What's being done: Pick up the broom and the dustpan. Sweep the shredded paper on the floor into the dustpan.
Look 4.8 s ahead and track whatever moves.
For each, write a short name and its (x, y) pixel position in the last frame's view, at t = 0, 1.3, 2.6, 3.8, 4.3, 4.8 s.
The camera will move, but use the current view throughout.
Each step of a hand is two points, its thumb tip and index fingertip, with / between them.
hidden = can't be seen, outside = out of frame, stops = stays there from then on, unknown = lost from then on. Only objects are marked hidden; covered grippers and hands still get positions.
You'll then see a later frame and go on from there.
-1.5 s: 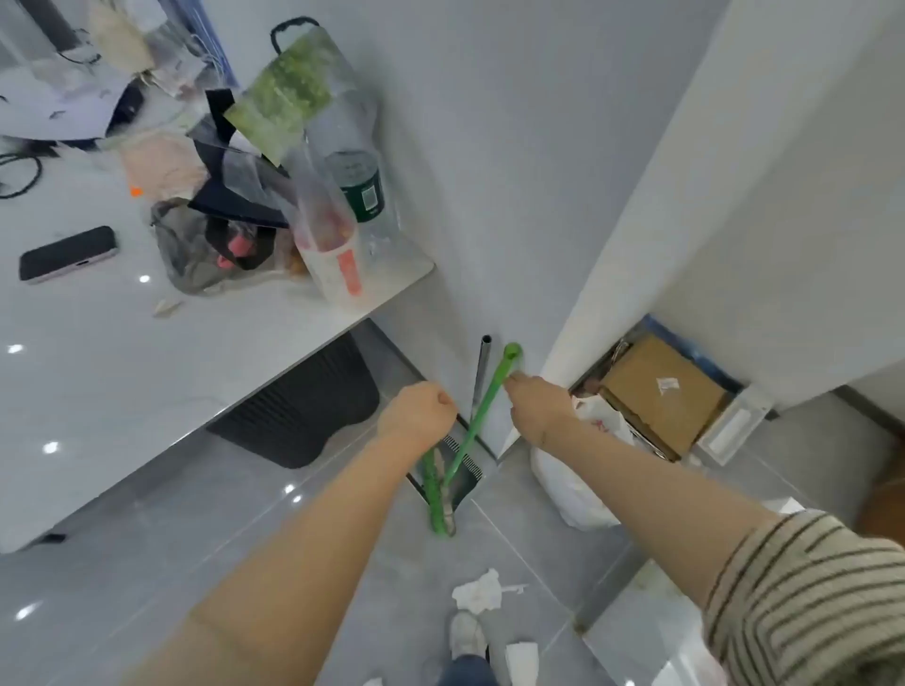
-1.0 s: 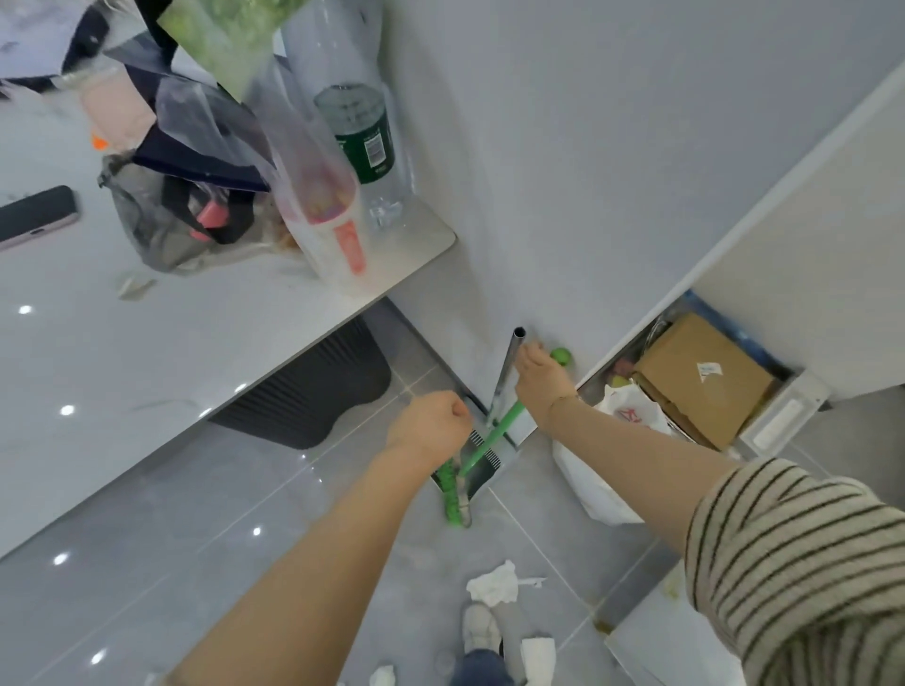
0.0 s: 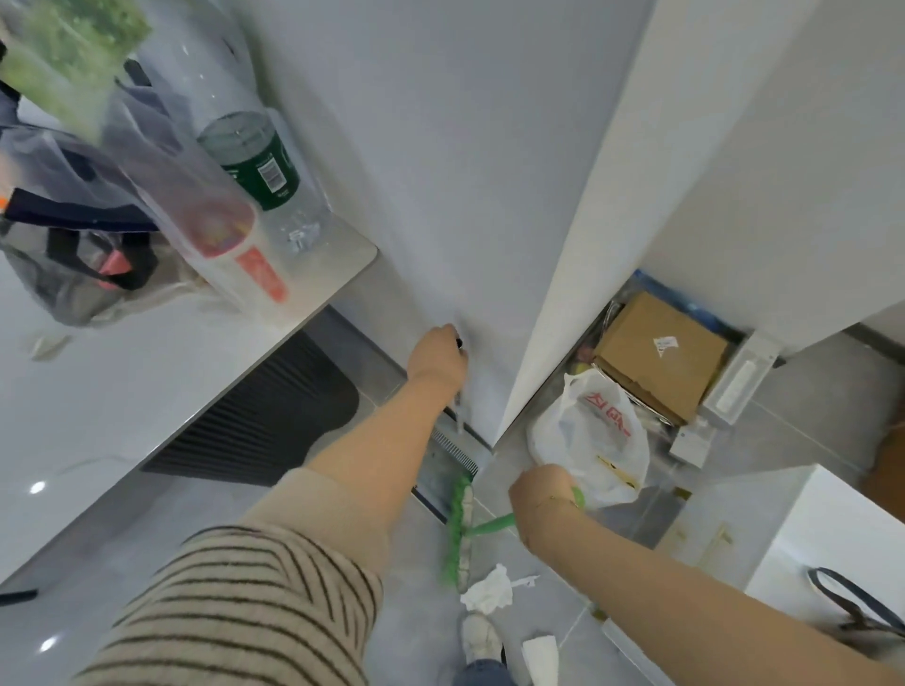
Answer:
green broom: (488, 528) outside outside hidden outside outside
gray long-handled dustpan: (444, 470) (365, 594) outside outside outside outside
crumpled white paper scrap: (488, 591) (488, 591) (488, 591) hidden outside outside
left hand: (461, 348)/(453, 342) outside outside outside unknown
right hand: (545, 509)/(549, 510) outside/(475, 661) outside unknown

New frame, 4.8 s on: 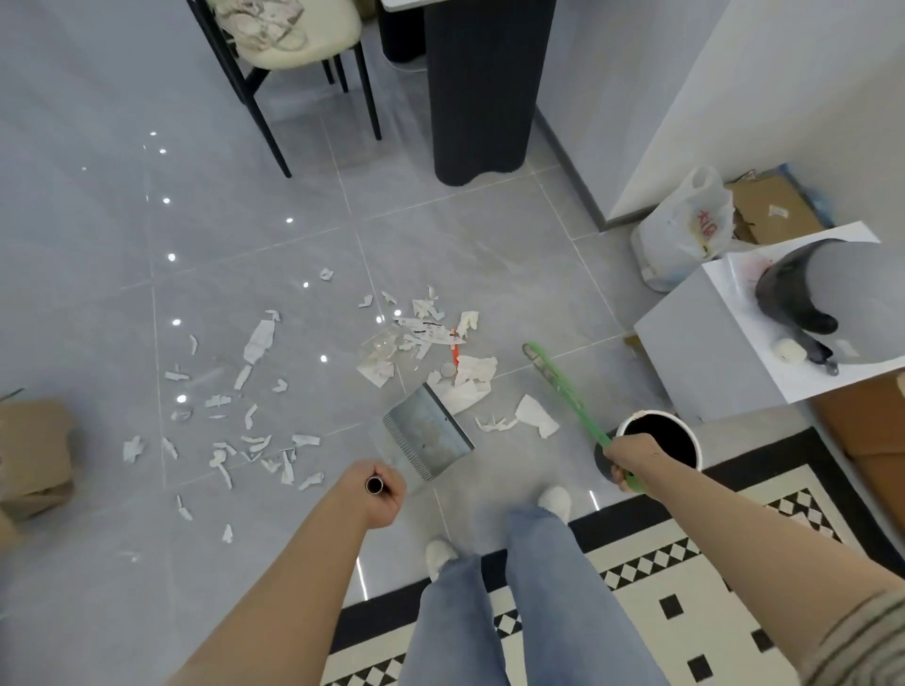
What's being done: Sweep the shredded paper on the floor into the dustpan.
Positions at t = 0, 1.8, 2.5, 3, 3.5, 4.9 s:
green broom: (574, 403) (488, 503) (455, 504) (473, 436) (473, 464) (469, 507)
gray long-handled dustpan: (426, 433) (411, 506) (391, 507) (387, 496) (381, 499) (342, 529)
folded white paper piece: (536, 414) (450, 493) (426, 487) (426, 487) (413, 489) (366, 515)
long white paper piece: (464, 396) (464, 396) (464, 396) (434, 458) (428, 478) (374, 509)
left hand: (389, 476)/(378, 470) (315, 545)/(315, 554) (295, 556)/(296, 558) (311, 532)/(314, 534) (312, 530)/(316, 527) (252, 567)/(257, 567)
right hand: (614, 464)/(603, 457) (542, 558)/(534, 564) (494, 559)/(500, 557) (526, 467)/(525, 479) (539, 487)/(541, 489) (497, 551)/(492, 557)

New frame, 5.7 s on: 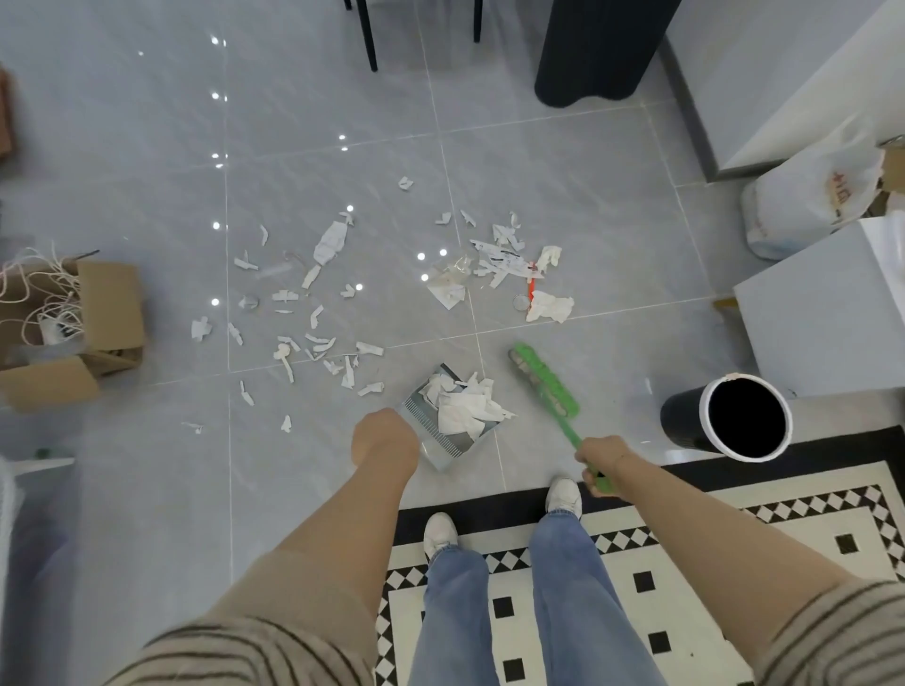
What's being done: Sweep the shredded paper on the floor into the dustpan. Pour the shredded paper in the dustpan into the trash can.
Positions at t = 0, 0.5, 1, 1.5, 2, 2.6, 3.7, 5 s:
green broom: (560, 416) (520, 389) (494, 433) (485, 440) (499, 431) (534, 460) (638, 604) outside
gray long-handled dustpan: (448, 417) (445, 423) (439, 428) (435, 430) (436, 439) (400, 460) (548, 434) outside
folded white paper piece: (460, 412) (446, 424) (440, 427) (440, 429) (435, 432) (406, 458) (535, 421) outside
long white paper piece: (481, 406) (452, 424) (444, 430) (443, 433) (438, 438) (412, 468) (559, 458) outside
left hand: (386, 434)/(388, 434) (381, 439)/(385, 437) (380, 441)/(383, 440) (378, 448)/(382, 446) (374, 455)/(374, 454) (403, 518)/(411, 520) (468, 591)/(475, 605) outside
right hand: (586, 463)/(583, 463) (576, 436)/(570, 434) (550, 484)/(541, 478) (506, 493)/(502, 497) (530, 493)/(523, 486) (549, 486)/(543, 487) (664, 628)/(659, 614) outside

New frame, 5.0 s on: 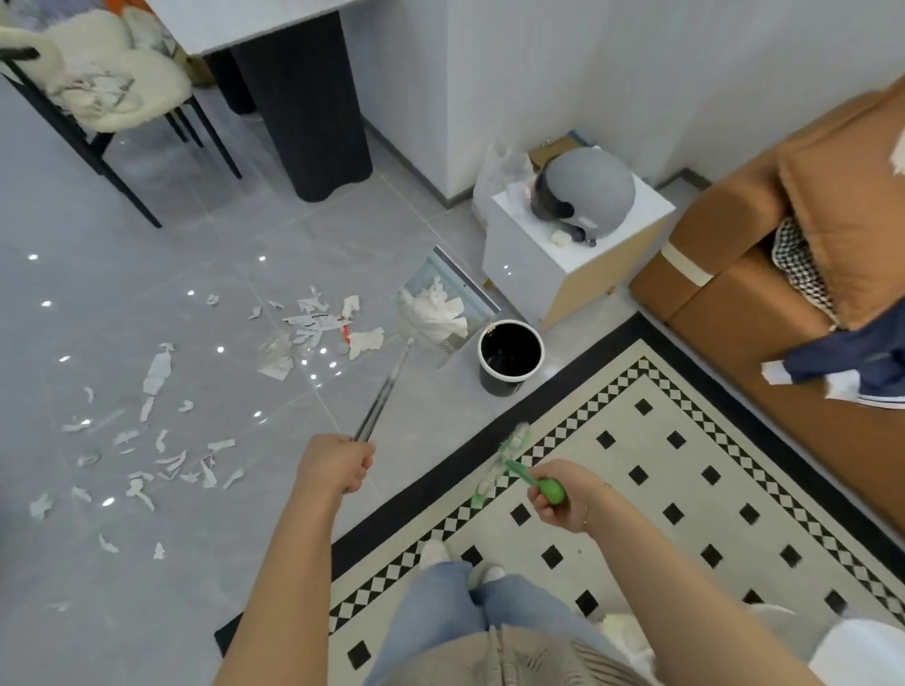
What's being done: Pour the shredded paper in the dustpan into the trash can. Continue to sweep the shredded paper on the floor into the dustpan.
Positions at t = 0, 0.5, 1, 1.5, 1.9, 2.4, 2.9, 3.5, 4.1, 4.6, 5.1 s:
green broom: (516, 468) (562, 427) (641, 377) (670, 367) (666, 368) (660, 358) (659, 362) (662, 364) (662, 371) (659, 368) (622, 381)
gray long-handled dustpan: (443, 304) (500, 292) (555, 298) (613, 285) (607, 294) (604, 292) (596, 293) (593, 271) (596, 285) (573, 276) (545, 278)
folded white paper piece: (434, 311) (496, 295) (556, 302) (606, 291) (606, 302) (607, 311) (604, 319) hidden hidden hidden hidden
long white paper piece: (441, 310) (503, 295) (561, 303) (611, 291) (611, 303) (612, 310) (609, 319) hidden hidden hidden hidden
left hand: (370, 450)/(370, 458) (425, 410)/(432, 415) (516, 394)/(513, 396) (596, 380)/(579, 376) (595, 403)/(576, 395) (597, 404)/(596, 415) (594, 405)/(594, 416) (586, 388)/(594, 399) (589, 413)/(591, 421) (583, 402)/(591, 402) (523, 390)/(529, 392)
right hand: (532, 481)/(527, 483) (580, 437)/(577, 439) (654, 391)/(653, 394) (681, 383)/(681, 385) (674, 379)/(677, 381) (672, 377)/(672, 379) (673, 382)/(672, 384) (673, 384)/(674, 386) (674, 387)/(673, 389) (669, 386)/(669, 388) (631, 398)/(631, 400)

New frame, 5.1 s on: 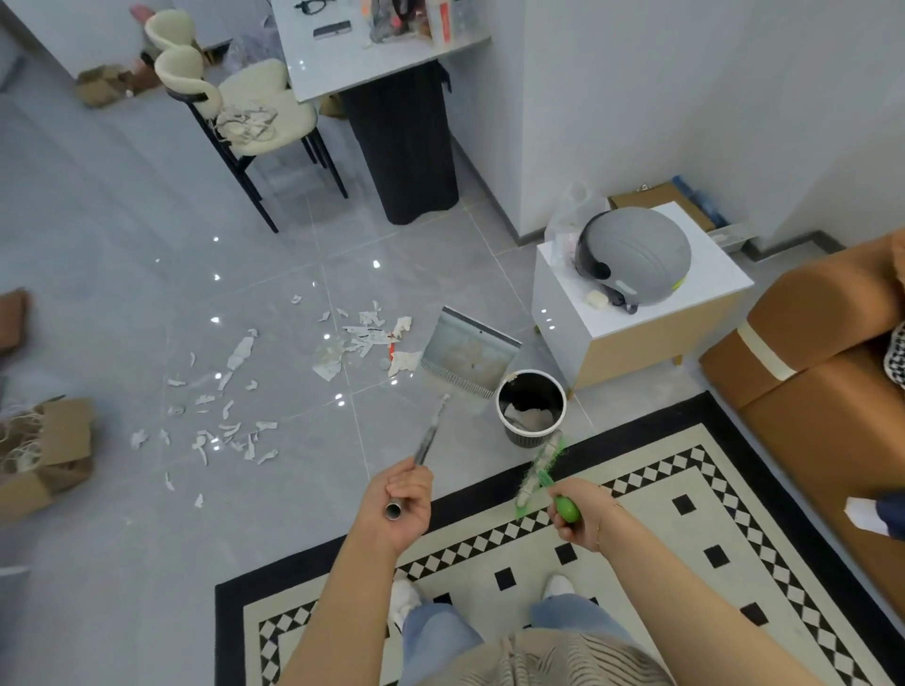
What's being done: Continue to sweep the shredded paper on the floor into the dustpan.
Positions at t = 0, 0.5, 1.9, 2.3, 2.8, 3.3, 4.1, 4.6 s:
green broom: (546, 481) (433, 487) (358, 263) (371, 264) (371, 276) (349, 271) (322, 295) (318, 281)
gray long-handled dustpan: (467, 355) (324, 376) (293, 306) (305, 308) (301, 308) (292, 324) (272, 326) (265, 329)
crumpled white paper scrap: (404, 362) (404, 362) (404, 362) (404, 362) (383, 368) (355, 354) stops
orange wrapper strip: (392, 351) (392, 351) (392, 351) (392, 351) (392, 351) (392, 351) (331, 348) (281, 312)
left hand: (415, 463)/(408, 469) (304, 452)/(311, 446) (272, 340)/(267, 333) (269, 338)/(270, 334) (244, 350)/(240, 346) (232, 369)/(232, 368) (218, 366)/(213, 357) (215, 362)/(205, 357)
right hand: (550, 502)/(548, 504) (448, 498)/(444, 499) (371, 281)/(373, 288) (386, 277)/(390, 284) (398, 273)/(403, 283) (366, 281)/(374, 287) (347, 294)/(354, 299) (349, 275)/(351, 281)

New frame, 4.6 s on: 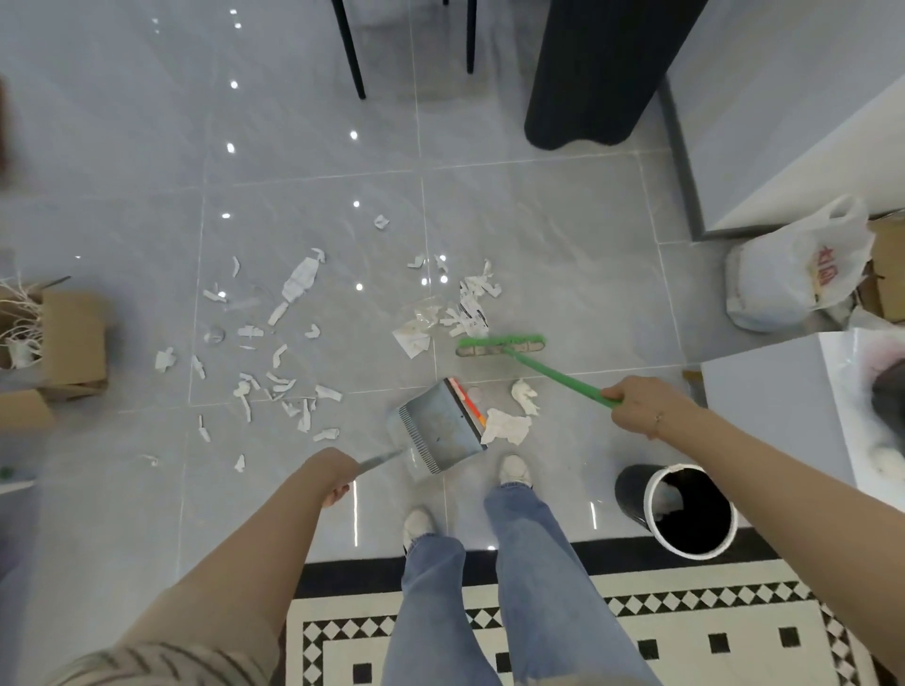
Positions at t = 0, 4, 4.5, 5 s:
green broom: (540, 368) (421, 498) (469, 468) (501, 501)
gray long-handled dustpan: (440, 429) hidden hidden (409, 491)
crumpled white paper scrap: (506, 427) hidden hidden (439, 454)
orange wrapper strip: (468, 403) hidden hidden (417, 479)
right hand: (623, 406)/(599, 391) (488, 563)/(478, 542) (505, 540)/(500, 527) (506, 564)/(506, 572)

